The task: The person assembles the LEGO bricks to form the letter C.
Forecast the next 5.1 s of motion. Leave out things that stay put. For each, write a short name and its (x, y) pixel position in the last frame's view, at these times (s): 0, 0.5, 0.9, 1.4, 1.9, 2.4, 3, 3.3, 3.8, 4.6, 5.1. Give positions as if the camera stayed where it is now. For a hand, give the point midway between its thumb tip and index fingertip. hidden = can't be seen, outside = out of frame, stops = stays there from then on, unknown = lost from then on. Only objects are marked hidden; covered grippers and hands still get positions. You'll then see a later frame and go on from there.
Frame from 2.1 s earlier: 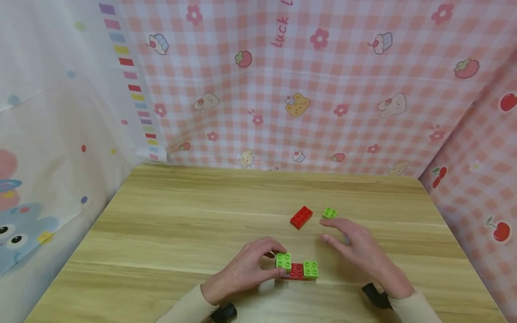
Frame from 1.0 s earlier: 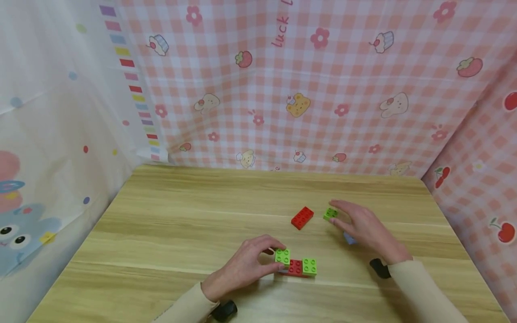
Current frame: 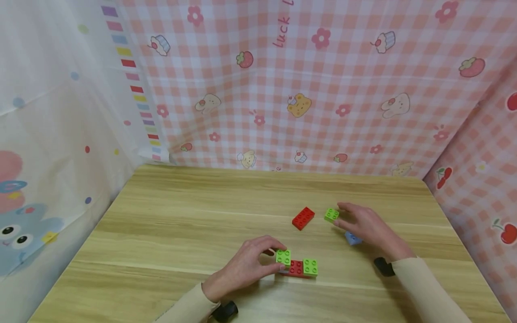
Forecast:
light blue square brick: (353, 239) (354, 236) (354, 242) (346, 236) (334, 234) (323, 235) (308, 239) (302, 241) (292, 247) (285, 253) (285, 253)
right hand: (331, 211) (340, 229) (347, 239) (340, 233) (329, 231) (319, 232) (303, 236) (297, 239) (288, 244) (281, 250) (280, 252)

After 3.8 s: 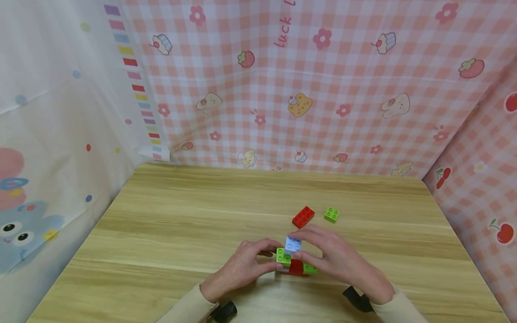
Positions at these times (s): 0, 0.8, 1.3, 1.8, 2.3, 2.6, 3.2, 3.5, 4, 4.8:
light blue square brick: (293, 246) (286, 251) stops
right hand: (288, 243) (281, 249) (281, 251) (280, 252) (281, 253) (280, 253) (280, 252) (282, 249) (296, 231) (302, 218)

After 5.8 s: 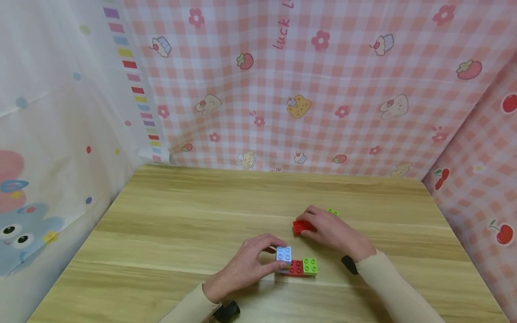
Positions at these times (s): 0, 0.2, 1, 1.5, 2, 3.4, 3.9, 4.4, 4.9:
long red brick: (304, 226) (306, 225) (312, 230) (315, 234) (312, 239) (301, 250) stops
right hand: (296, 224) (297, 223) (301, 226) (303, 230) (301, 236) (289, 247) (286, 249) (285, 250) (292, 243)

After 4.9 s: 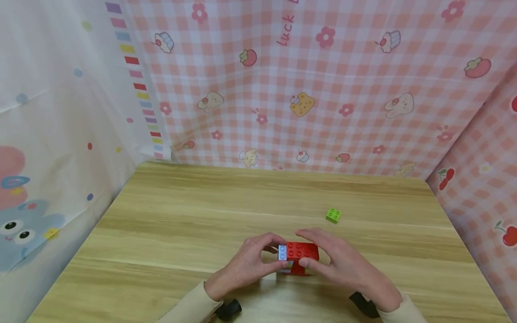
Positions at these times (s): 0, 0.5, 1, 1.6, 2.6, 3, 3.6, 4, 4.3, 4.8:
lime green square brick: (333, 215) (333, 215) (333, 215) (333, 215) (334, 215) (334, 219) (332, 227) (329, 235) (326, 241) (323, 251)
right hand: (294, 242) (315, 219) (322, 211) (323, 210) (325, 212) (323, 215) (323, 222) (321, 232) (317, 238) (312, 247)

